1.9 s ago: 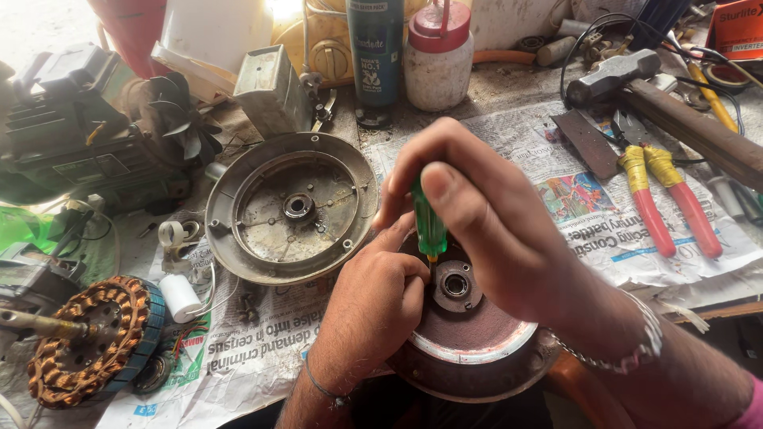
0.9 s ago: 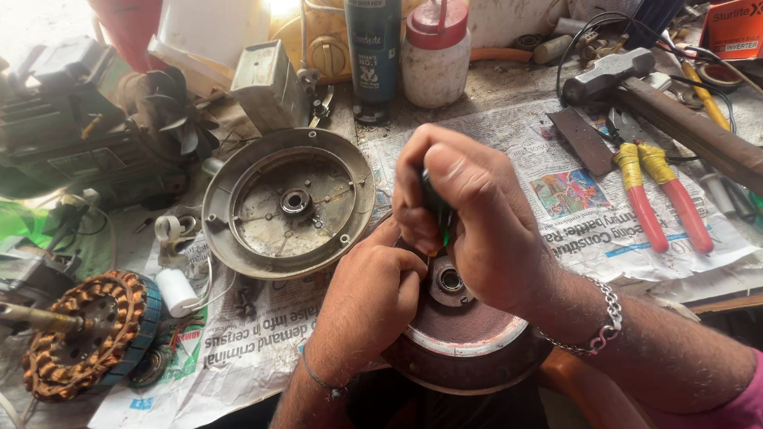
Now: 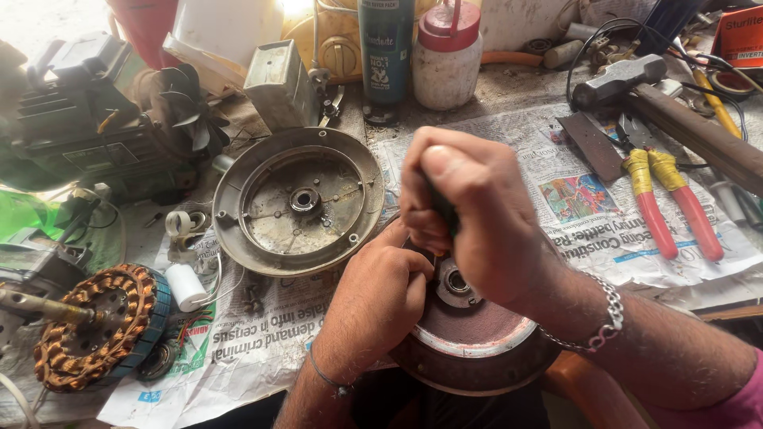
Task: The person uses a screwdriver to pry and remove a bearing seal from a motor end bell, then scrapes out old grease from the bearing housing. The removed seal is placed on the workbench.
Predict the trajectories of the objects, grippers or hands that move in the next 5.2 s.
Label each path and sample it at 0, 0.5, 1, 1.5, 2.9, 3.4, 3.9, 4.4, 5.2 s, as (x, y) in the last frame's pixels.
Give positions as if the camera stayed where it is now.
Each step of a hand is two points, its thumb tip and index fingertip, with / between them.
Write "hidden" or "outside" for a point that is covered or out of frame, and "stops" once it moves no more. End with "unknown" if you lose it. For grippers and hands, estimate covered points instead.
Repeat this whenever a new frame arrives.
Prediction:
green-handled screwdriver: (444, 212) (458, 219) (434, 234) (426, 209) (423, 246) (436, 218) (458, 226) (464, 211) (461, 225)
left hand: (419, 278)/(430, 278) (419, 276)/(433, 276) (419, 276)/(429, 274) (422, 271)/(434, 275) (422, 269)/(437, 250) (405, 269)/(424, 217) (408, 274)/(427, 198) (413, 276)/(424, 206) (413, 270)/(427, 202)
right hand: (438, 155)/(425, 200) (466, 159)/(440, 203) (414, 170)/(433, 234) (429, 154)/(422, 208) (391, 209)/(378, 210) (419, 234)/(403, 154) (441, 261)/(436, 166) (450, 245)/(450, 144) (443, 250)/(456, 163)

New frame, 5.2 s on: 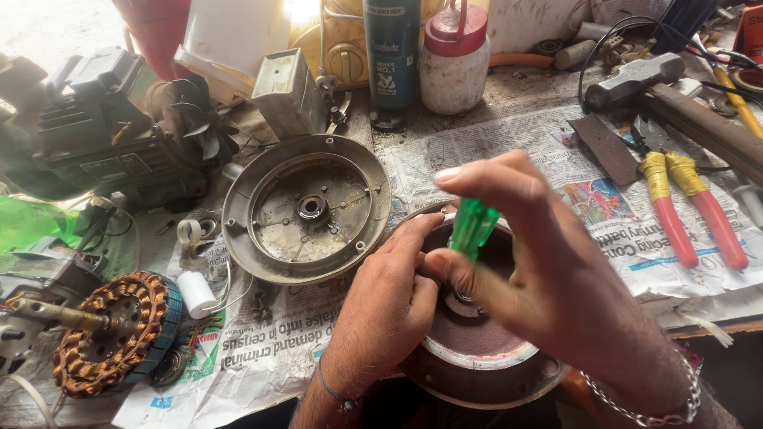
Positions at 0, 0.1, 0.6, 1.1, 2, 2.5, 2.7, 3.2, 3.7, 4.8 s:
green-handled screwdriver: (470, 235) (469, 230) (475, 230) (481, 227) (483, 223) (481, 220) (468, 229) (498, 210) (488, 220) (510, 231)
right hand: (452, 260)/(463, 172) (451, 256)/(454, 163) (455, 254)/(470, 162) (462, 259)/(472, 165) (462, 253)/(468, 163) (469, 253)/(481, 161) (455, 262)/(463, 166) (485, 249)/(511, 149) (477, 240)/(495, 168) (502, 268)/(508, 174)

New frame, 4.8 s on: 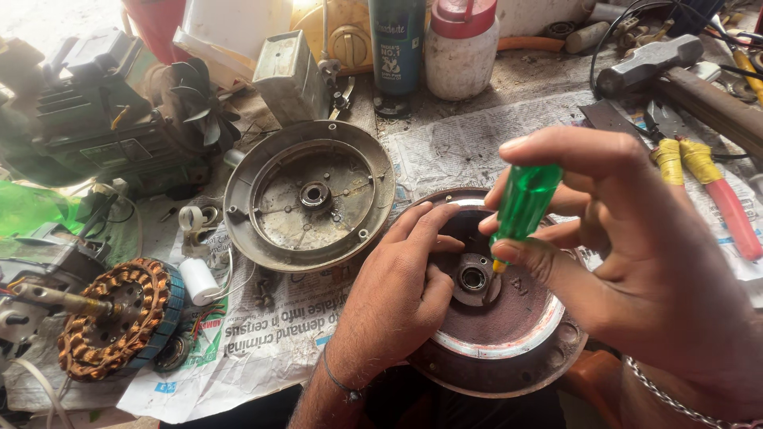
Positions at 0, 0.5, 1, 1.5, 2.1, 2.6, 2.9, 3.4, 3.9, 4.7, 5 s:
green-handled screwdriver: (519, 217) (509, 235) (542, 220) (528, 247) (521, 285) hidden hidden hidden (530, 247) (512, 245) (502, 243)
maroon motor end bell: (488, 296) (486, 295) (486, 295) (482, 296) (481, 295) (481, 300) (480, 298) (485, 274) (482, 297) stops
left hand: (435, 270)/(452, 205) (438, 273)/(452, 207) (476, 297)/(488, 288) (484, 308)/(500, 299) (478, 292)/(507, 263) (472, 307)/(494, 279) (478, 306)/(498, 292) (474, 296)/(487, 281) (480, 295)/(502, 295) (474, 309)/(483, 296) (476, 310)/(490, 270)
right hand: (509, 255)/(519, 157) (495, 271)/(484, 187) (554, 227)/(503, 223) (579, 232)/(509, 240) (546, 249)/(497, 258) (553, 216)/(522, 258) (526, 228)/(488, 251) (485, 326)/(472, 339) (568, 211)/(521, 257) (505, 231)/(495, 205) (507, 265)/(493, 198)

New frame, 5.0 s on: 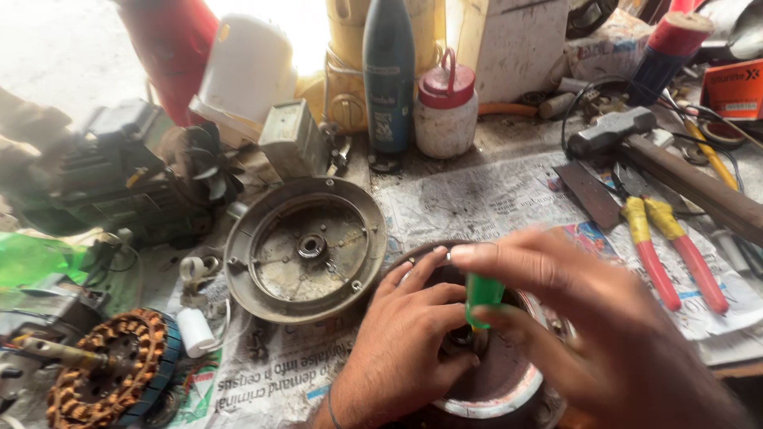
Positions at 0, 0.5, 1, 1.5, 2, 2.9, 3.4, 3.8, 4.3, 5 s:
green-handled screwdriver: (483, 300) (495, 297) (491, 302) (491, 303) (494, 308) (487, 305) (487, 277) (494, 286) (551, 260) (565, 262)
round metal bearing seal ring: (465, 337) (465, 337) (465, 337) (465, 337) (465, 337) (465, 366) (467, 369) (469, 371) hidden hidden
left hand: (466, 363)/(478, 322) (463, 359)/(475, 289) (466, 360)/(477, 289) (471, 370)/(466, 295) (488, 393)/(443, 347) (470, 371)/(479, 314) (464, 360)/(475, 325) (467, 357)/(482, 314) (478, 356)/(471, 358) (479, 342)/(454, 354)
right hand: (489, 321)/(472, 259) (480, 333)/(464, 258) (480, 342)/(463, 257) (484, 337)/(474, 259) (469, 343)/(460, 252) (475, 334)/(472, 251) (462, 344)/(438, 267) (479, 326)/(465, 238) (512, 291)/(542, 195) (524, 295)/(555, 195)

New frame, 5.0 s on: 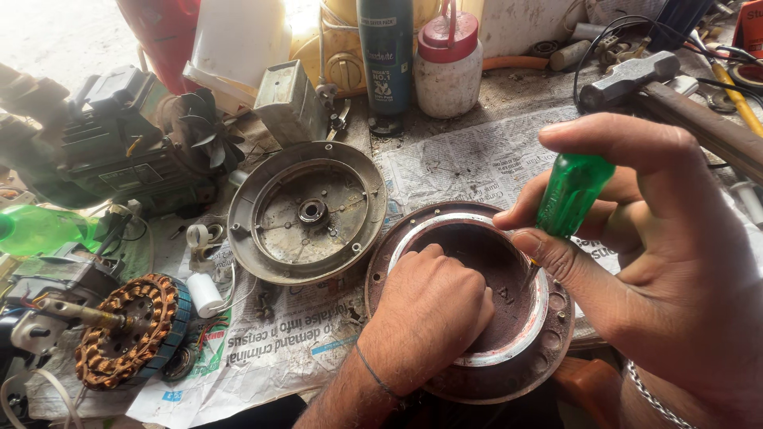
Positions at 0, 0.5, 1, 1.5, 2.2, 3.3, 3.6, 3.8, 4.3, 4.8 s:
green-handled screwdriver: (563, 209) (565, 211) (569, 209) (576, 209) (581, 209) (621, 159) (607, 186) (581, 224) stops
round metal bearing seal ring: hidden hidden (460, 324) (460, 324) (457, 322) (449, 249) (452, 223) (464, 239) (491, 232) (512, 192)
left hand: (482, 299)/(457, 311) (467, 312)/(471, 310) (468, 286)/(467, 282) (433, 260)/(439, 261) (447, 305)/(440, 272) (438, 243)/(429, 230) (440, 237)/(432, 235) (449, 260)/(449, 253) (461, 276)/(462, 254) (425, 268)/(424, 218)
right hand: (521, 245)/(553, 138) (525, 246)/(549, 140) (526, 247)/(555, 139) (525, 249)/(558, 140) (528, 243)/(564, 135) (603, 168)/(656, 147) (611, 210)/(644, 189) (570, 211)/(582, 161) (499, 260)/(489, 195) (516, 195)/(533, 164)

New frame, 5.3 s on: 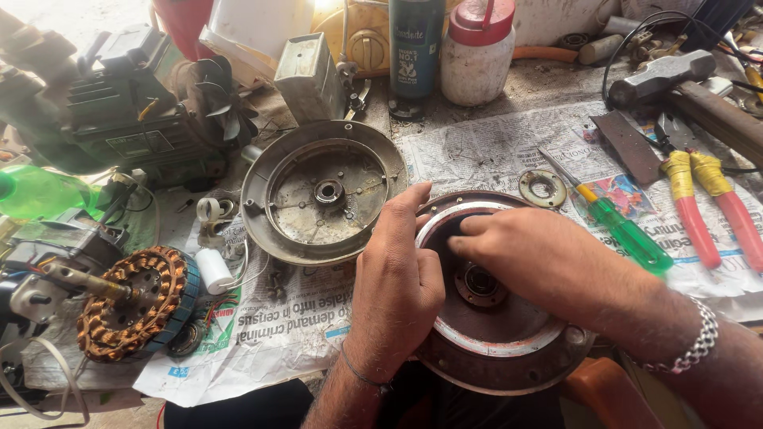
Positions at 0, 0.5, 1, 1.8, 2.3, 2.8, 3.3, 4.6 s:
green-handled screwdriver: (608, 217) (608, 217) (608, 217) (608, 217) (608, 217) (608, 217) (613, 212) (621, 190)
left hand: (417, 251)/(423, 184) (418, 252)/(424, 189) (418, 251)/(424, 189) (421, 251)/(428, 191) (423, 251)/(430, 190) (422, 250)/(429, 191) (421, 249)/(428, 191) (559, 361)/(569, 295)
right hand: (489, 263)/(454, 247) (491, 267)/(462, 247) (498, 263)/(482, 255) (548, 186)/(544, 170) (554, 191)/(544, 173) (540, 177)/(551, 155) (608, 209)/(620, 186) (596, 280)/(578, 233)

